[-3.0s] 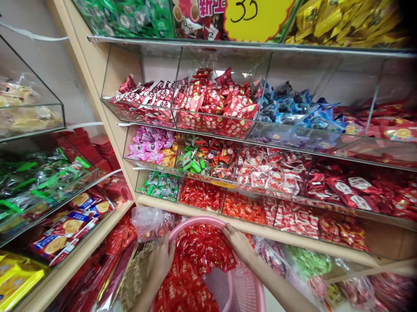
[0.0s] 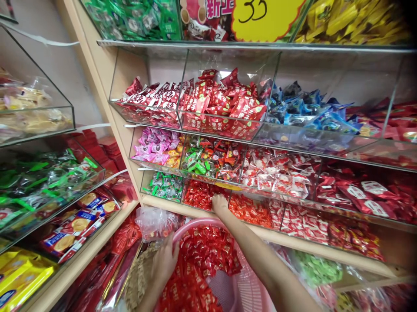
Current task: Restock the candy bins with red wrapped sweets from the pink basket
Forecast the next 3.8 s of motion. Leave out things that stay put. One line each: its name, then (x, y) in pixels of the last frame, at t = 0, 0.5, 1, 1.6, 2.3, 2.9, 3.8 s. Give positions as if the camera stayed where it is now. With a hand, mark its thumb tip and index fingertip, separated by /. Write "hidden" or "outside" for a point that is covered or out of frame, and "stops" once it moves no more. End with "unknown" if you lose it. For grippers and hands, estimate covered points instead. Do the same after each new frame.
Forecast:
red wrapped sweets: (216, 199) hidden hidden (188, 230) (184, 233) (195, 225) (189, 240)

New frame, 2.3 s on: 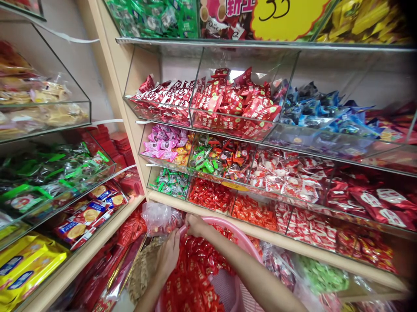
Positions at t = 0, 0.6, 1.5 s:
red wrapped sweets: (188, 230) (199, 223) (194, 236)
left hand: (177, 234)/(179, 229) (184, 241)/(180, 227) (184, 238)/(180, 229)
right hand: (189, 234)/(187, 227) (198, 228)/(196, 222) (193, 243)/(191, 236)

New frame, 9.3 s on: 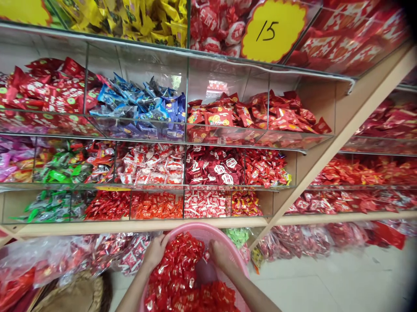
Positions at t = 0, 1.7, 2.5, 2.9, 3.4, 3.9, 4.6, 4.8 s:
pink plastic basket: (195, 277) (199, 267) (196, 279) (194, 280) (195, 273) (198, 268) (195, 277) (195, 277)
orange-red and white wrapped sweet: hidden hidden (201, 221) (198, 228) (197, 229) (241, 201) (199, 255) hidden
right hand: (213, 247)/(211, 252) (217, 198)/(216, 194) (204, 215)/(203, 218) (197, 229)/(197, 233) (199, 235)/(198, 225) (244, 209)/(243, 197) (200, 261)/(199, 251) (192, 267)/(191, 256)

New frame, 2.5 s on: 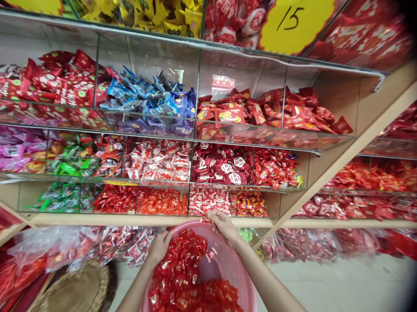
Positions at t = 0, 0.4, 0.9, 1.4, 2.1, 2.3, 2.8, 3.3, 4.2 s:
pink plastic basket: (199, 276) (197, 277) (198, 270) (201, 265) (199, 274) stops
orange-red and white wrapped sweet: (206, 219) (203, 226) (202, 227) (248, 202) (203, 252) hidden hidden hidden hidden
red wrapped sweet: hidden hidden hidden hidden hidden (196, 258) (172, 260) (110, 201) hidden
left hand: (173, 231)/(174, 237) (173, 232)/(173, 240) (173, 232)/(174, 237) (173, 231)/(173, 239) (170, 229)/(172, 237) (175, 233)/(178, 232) (176, 262)/(177, 256) (118, 200)/(114, 198) (161, 234)/(160, 230)
right hand: (209, 214)/(208, 216) (202, 227)/(201, 230) (204, 233)/(202, 223) (252, 210)/(250, 198) (204, 259)/(202, 249) (196, 264)/(195, 253) (173, 281)/(174, 261) (206, 260)/(203, 253) unknown

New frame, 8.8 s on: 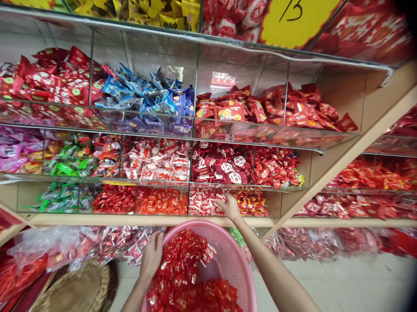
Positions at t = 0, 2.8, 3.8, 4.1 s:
right hand: (216, 199)/(219, 196) (209, 282)/(211, 283) unknown

